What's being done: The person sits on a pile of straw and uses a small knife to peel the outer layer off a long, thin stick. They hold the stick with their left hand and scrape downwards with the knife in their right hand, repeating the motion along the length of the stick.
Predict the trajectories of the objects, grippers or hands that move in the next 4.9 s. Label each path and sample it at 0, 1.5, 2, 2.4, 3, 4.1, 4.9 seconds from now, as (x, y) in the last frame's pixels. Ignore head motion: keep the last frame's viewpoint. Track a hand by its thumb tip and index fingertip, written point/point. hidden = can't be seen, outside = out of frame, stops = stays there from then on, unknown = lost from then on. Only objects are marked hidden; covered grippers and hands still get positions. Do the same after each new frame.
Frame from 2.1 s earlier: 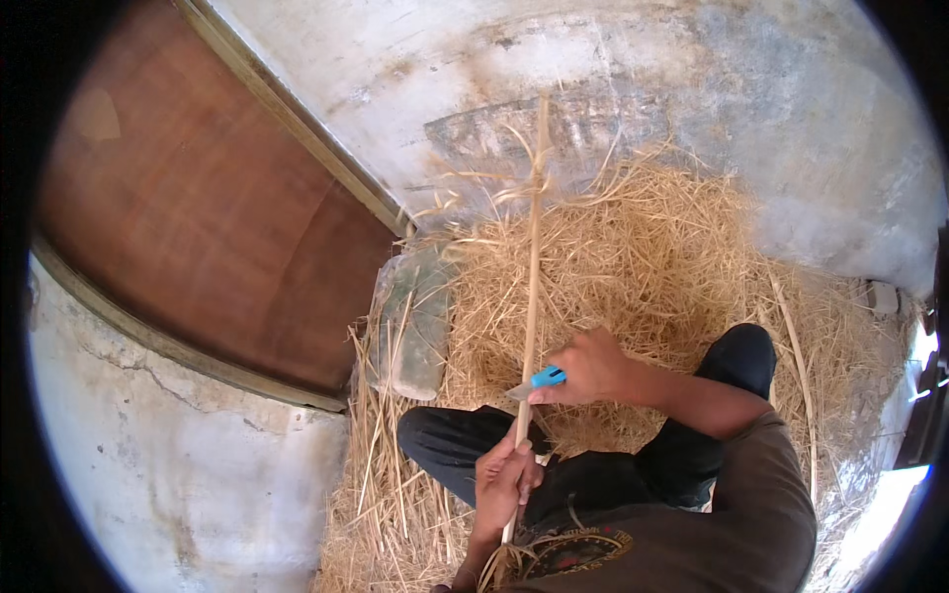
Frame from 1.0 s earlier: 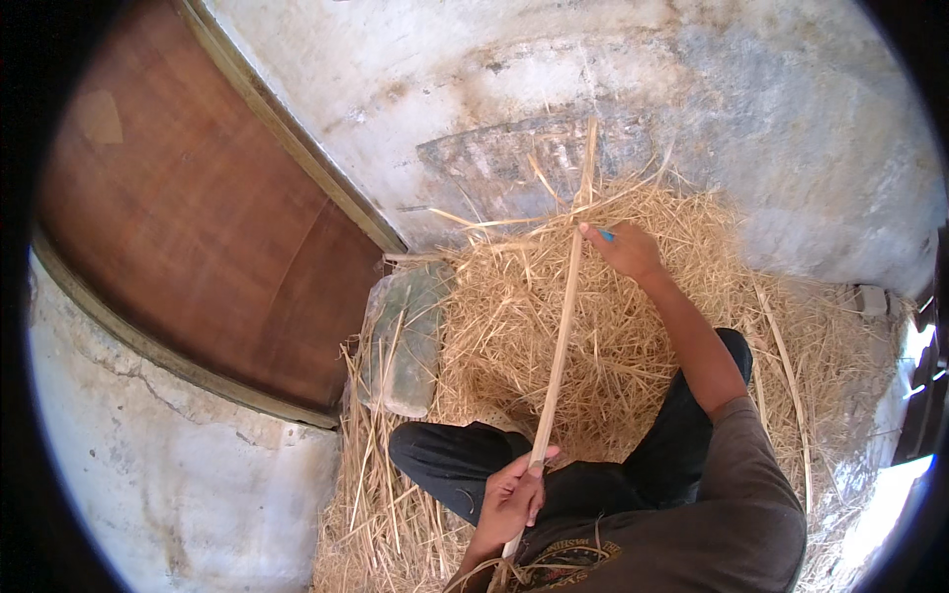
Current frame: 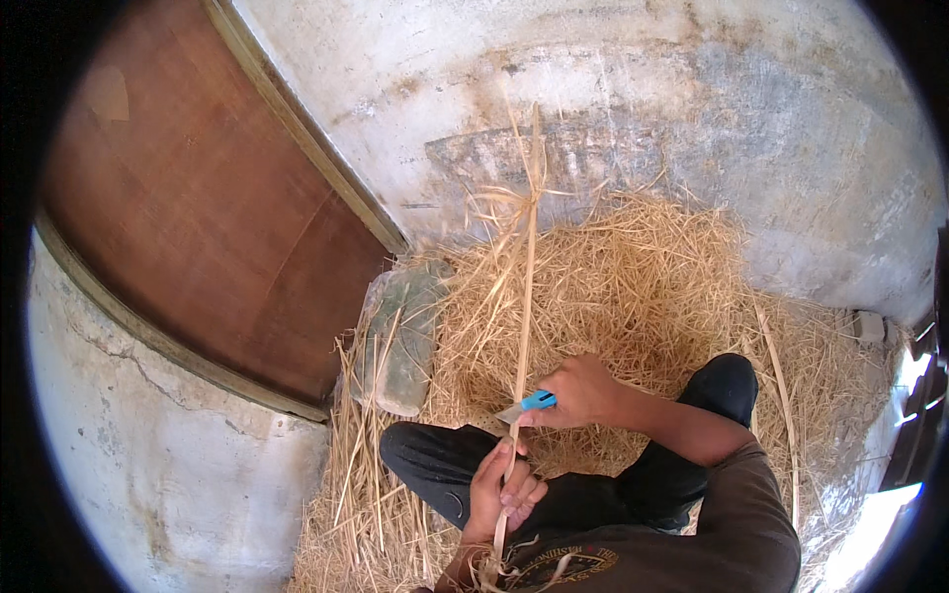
long thin pale stick: (526, 326) (540, 315) (541, 306) (566, 299) (542, 300) (562, 316) (525, 309)
blue and black utility knife: (541, 400) (587, 303) (576, 352) (592, 315) (554, 381) hidden (544, 366)
left hand: (501, 445)/(522, 448) (519, 446)/(529, 460) (521, 442)/(535, 454) (534, 450)/(546, 462) (521, 448)/(532, 460) (537, 459)/(541, 470) (523, 445)/(526, 452)
right hand: (526, 421)/(560, 396) (582, 278)/(599, 325) (556, 371)/(584, 356) (565, 326)/(594, 331) (537, 402)/(570, 377) (580, 248)/(596, 284) (525, 404)/(559, 376)

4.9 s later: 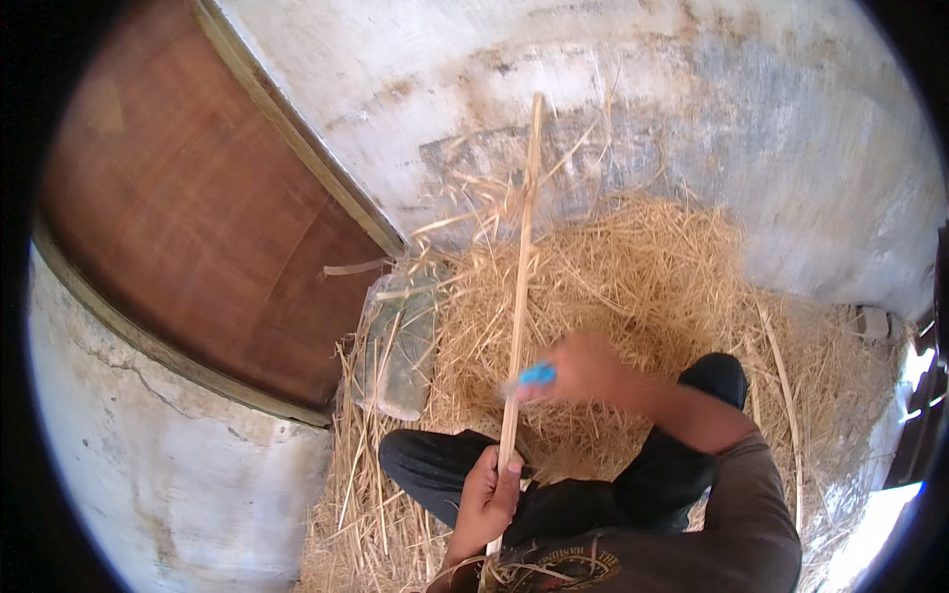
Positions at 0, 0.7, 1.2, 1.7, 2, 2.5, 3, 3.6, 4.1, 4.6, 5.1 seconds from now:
long thin pale stick: (519, 319) (521, 318) (679, 315) (555, 293) (541, 301) (569, 313) (528, 311) (534, 320) (527, 323) (528, 331) (537, 332)
blue and black utility knife: (540, 375) (553, 313) (583, 321) (618, 330) (570, 386) (612, 240) (563, 331) (553, 377) (559, 355) (551, 381) (570, 318)
left hand: (518, 457)/(521, 463) (528, 463)/(518, 465) (587, 508)/(579, 478) (528, 464)/(541, 470) (521, 472)/(533, 479) (545, 484)/(543, 492) (509, 456)/(526, 465) (520, 457)/(531, 467) (511, 461)/(526, 471) (515, 454)/(529, 461) (524, 461)/(535, 469)
right hand: (520, 415)/(555, 384) (531, 330)/(575, 318) (617, 212)/(641, 240) (595, 346)/(645, 341) (553, 403)/(592, 379) (593, 241)/(618, 245) (536, 340)/(570, 339) (537, 406)/(573, 371) (542, 361)/(570, 350) (539, 407)/(570, 373) (546, 342)/(585, 335)

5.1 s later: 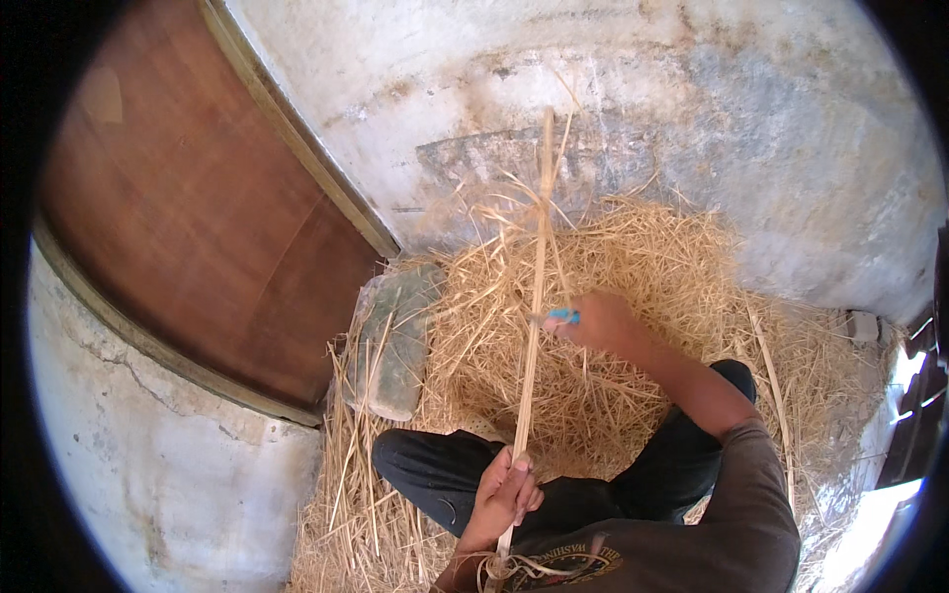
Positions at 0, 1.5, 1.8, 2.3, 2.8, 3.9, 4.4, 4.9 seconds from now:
long thin pale stick: (534, 329) (521, 318) (545, 326) (540, 326) (533, 326) (536, 318) (549, 322) (558, 321)
blue and black utility knife: (565, 317) (541, 394) (573, 299) (564, 299) (563, 287) (566, 336) (589, 273) (594, 252)
right hand: (541, 341)/(579, 334) (528, 417)/(561, 384) (531, 378)/(564, 357) (537, 333)/(570, 327) (545, 304)/(581, 292) (541, 372)/(577, 356) (552, 309)/(589, 304) (573, 263)/(599, 265)

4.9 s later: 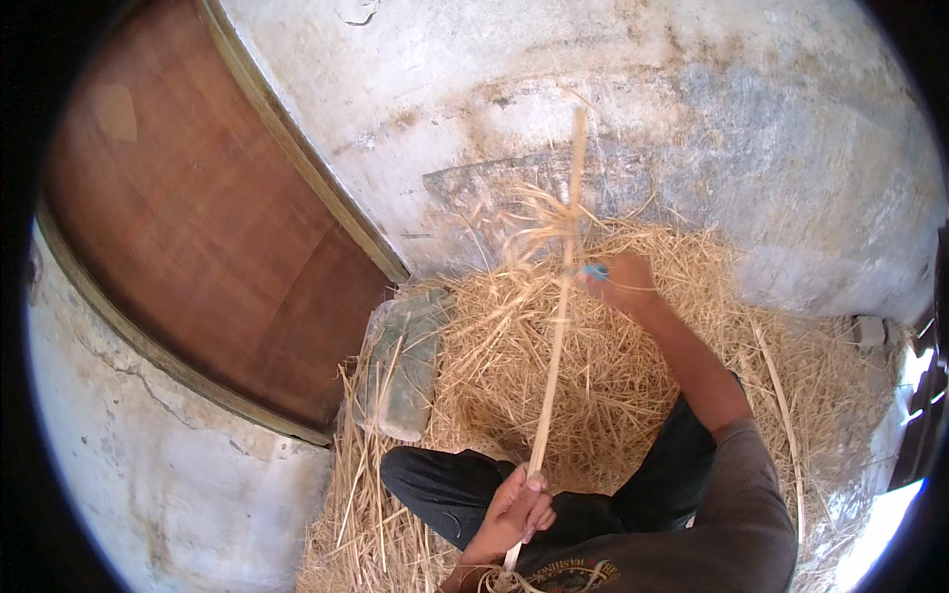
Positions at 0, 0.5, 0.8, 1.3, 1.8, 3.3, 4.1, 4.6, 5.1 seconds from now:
long thin pale stick: (559, 338) (549, 335) (526, 330) (541, 341) (543, 341) (523, 359) (525, 358) (558, 374) (522, 353)
blue and black utility knife: (596, 273) (582, 309) (546, 419) (570, 315) (574, 300) (539, 396) (551, 353) (603, 273) (540, 410)
left hand: (535, 475)/(544, 487) (529, 474)/(533, 481) (517, 468)/(524, 473) (528, 473)/(530, 477) (533, 474)/(530, 475) (523, 481)/(514, 455) (520, 482)/(514, 455) (532, 500)/(529, 468) (514, 475)/(512, 445)
right hand: (576, 284)/(602, 285) (586, 278)/(592, 331) (530, 433)/(565, 415) (543, 342)/(578, 341) (550, 308)/(578, 314) (529, 389)/(561, 372) (539, 359)/(574, 349) (586, 268)/(588, 274) (527, 417)/(570, 394)

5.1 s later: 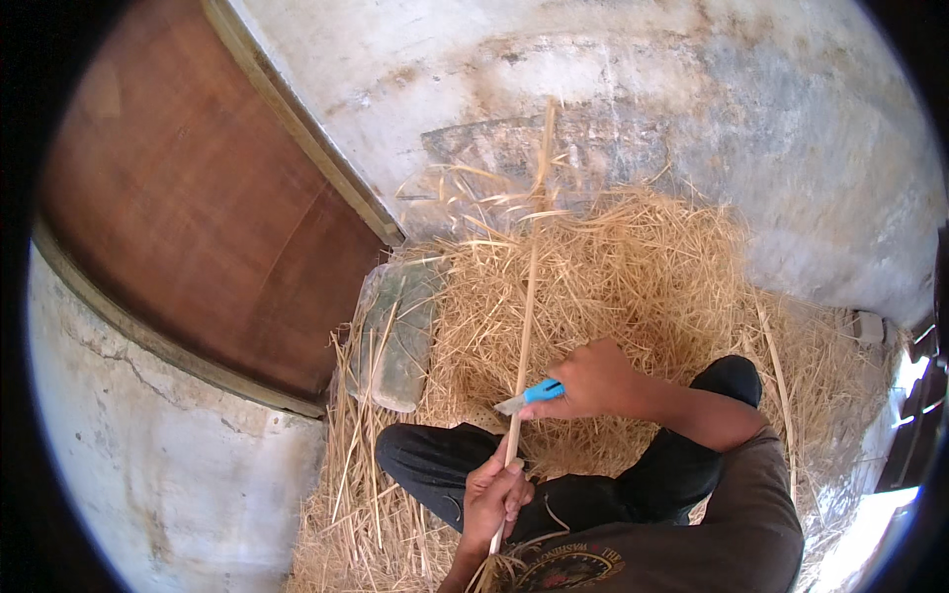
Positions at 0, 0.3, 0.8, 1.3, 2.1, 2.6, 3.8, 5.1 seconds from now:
long thin pale stick: (526, 329) (526, 325) (562, 346) (471, 328) (359, 291) (410, 317) (517, 407) (543, 386)
blue and black utility knife: (546, 391) (541, 378) (596, 269) (605, 292) (597, 584) outside (609, 331) (652, 277)
left hand: (518, 463)/(515, 429) (521, 468)/(516, 431) (543, 481)/(538, 443) (475, 451)/(468, 415) (409, 358)/(397, 320) (432, 363)/(424, 320) (555, 477)/(542, 445) unknown
right hand: (532, 401)/(577, 374) (529, 379)/(569, 357) (584, 279)/(610, 285) (587, 294)/(619, 304) outside outside (577, 316)/(563, 342) (625, 260)/(610, 291)

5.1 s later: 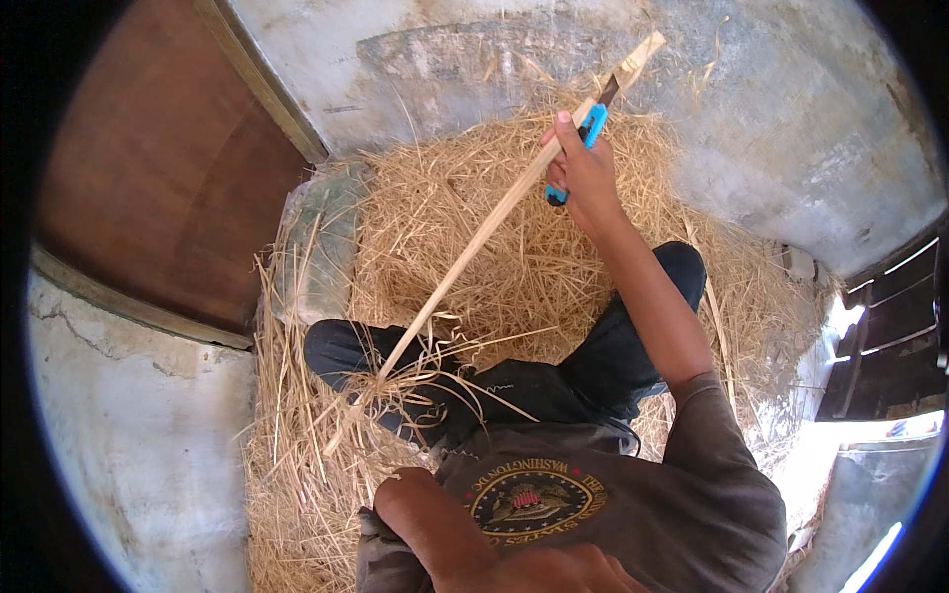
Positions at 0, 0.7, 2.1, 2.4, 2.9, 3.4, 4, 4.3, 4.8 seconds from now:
long thin pale stick: (482, 237) (485, 199) (447, 210) (453, 234) (478, 220) (469, 234) (462, 193) (470, 208) (482, 229)
blue and black utility knife: (590, 130) (544, 118) (479, 204) (504, 156) (542, 135) (519, 163) (484, 209) (497, 186) (545, 140)
left hand: outside (432, 354)/(435, 365) (434, 292)/(424, 284) (439, 318)/(434, 311) (440, 340)/(436, 332) (437, 320)/(442, 315) (454, 292)/(457, 288) (459, 307)/(461, 304) (461, 328)/(471, 331)
right hand: (565, 113)/(549, 143) (526, 108)/(512, 130) (462, 223)/(499, 200) (490, 169)/(527, 166) (521, 129)/(552, 154) (524, 138)/(551, 171) (468, 220)/(508, 201) (482, 195)/(519, 175) (538, 111)/(550, 161)

